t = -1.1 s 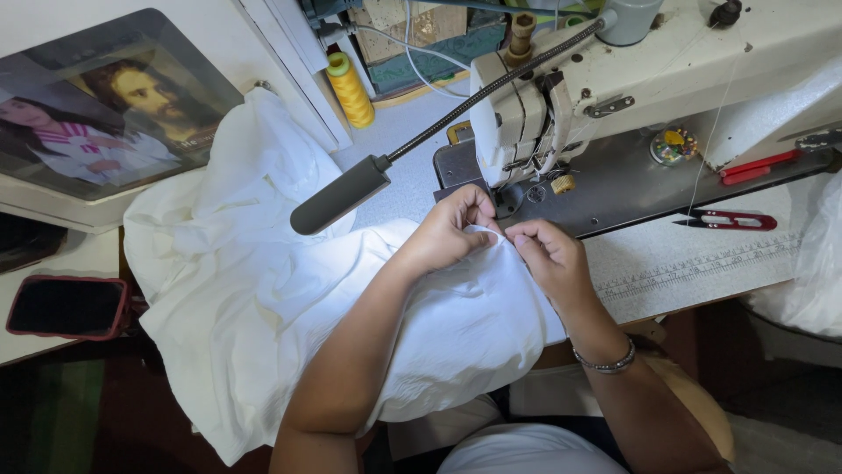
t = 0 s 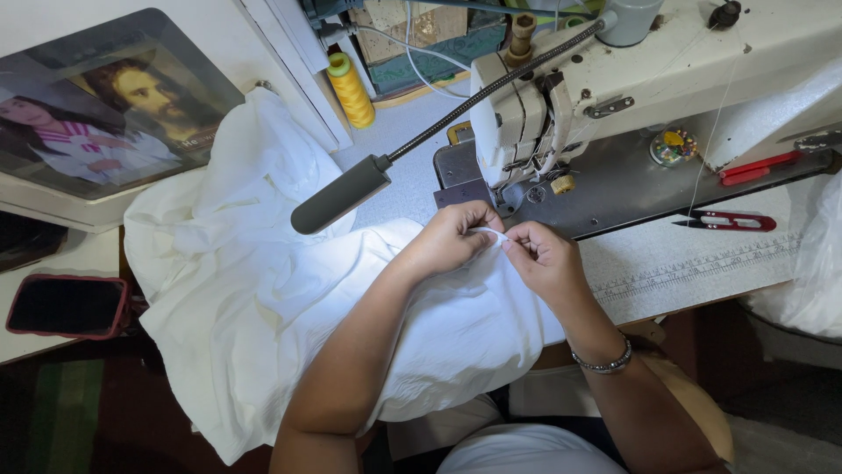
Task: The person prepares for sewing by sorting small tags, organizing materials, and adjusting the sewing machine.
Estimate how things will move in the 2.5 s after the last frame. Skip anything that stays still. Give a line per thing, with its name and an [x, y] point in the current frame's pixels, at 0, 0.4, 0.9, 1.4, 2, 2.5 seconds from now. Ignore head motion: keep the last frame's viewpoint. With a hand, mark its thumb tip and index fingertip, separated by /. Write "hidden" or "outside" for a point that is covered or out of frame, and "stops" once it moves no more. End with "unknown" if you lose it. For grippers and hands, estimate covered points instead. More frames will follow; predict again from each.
left hand: [495, 235]/[500, 231] [494, 233]/[503, 228] [493, 235]/[501, 228] [485, 234]/[488, 209] [490, 229]/[490, 206] [488, 214]/[485, 204]
right hand: [512, 243]/[508, 243] [515, 235]/[508, 237] [508, 239]/[502, 240] [498, 245]/[494, 226] [509, 231]/[509, 233] [504, 223]/[506, 214]

